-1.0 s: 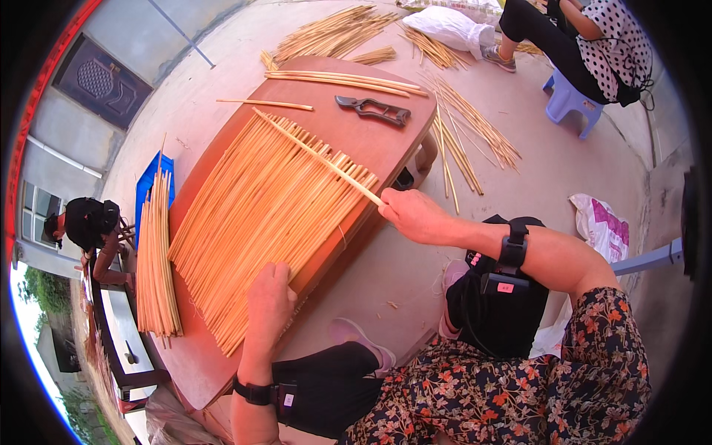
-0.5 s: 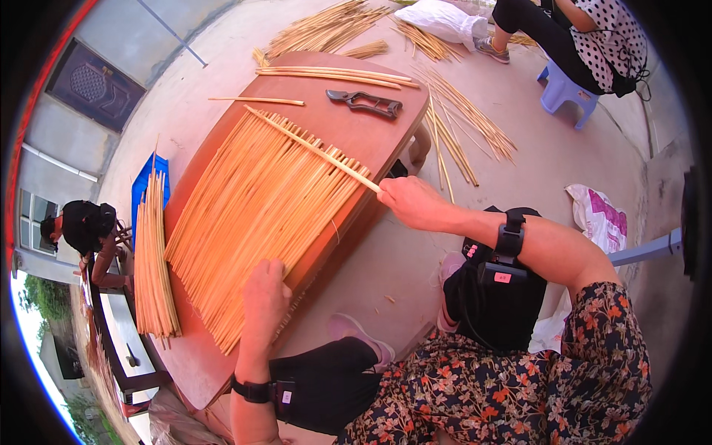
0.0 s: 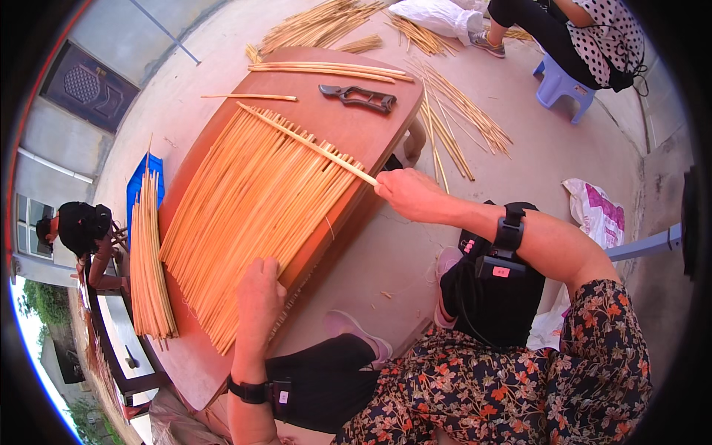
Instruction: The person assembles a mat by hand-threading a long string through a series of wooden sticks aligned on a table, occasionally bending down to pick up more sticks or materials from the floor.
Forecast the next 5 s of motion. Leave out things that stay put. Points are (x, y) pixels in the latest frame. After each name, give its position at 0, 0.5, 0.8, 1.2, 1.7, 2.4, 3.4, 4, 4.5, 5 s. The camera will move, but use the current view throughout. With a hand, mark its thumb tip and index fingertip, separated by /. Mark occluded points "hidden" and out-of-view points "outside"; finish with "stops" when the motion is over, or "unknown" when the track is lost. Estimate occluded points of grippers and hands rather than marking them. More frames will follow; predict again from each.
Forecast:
long thin wooden stick: (307, 144) (309, 145) (309, 144) (316, 119) (296, 134) (308, 146) stops
right hand: (378, 186)/(393, 193) (383, 189)/(392, 196) (387, 192)/(392, 196) (381, 179)/(394, 186) (381, 194)/(394, 194) (382, 197)/(389, 191) (387, 202)/(363, 172) stops

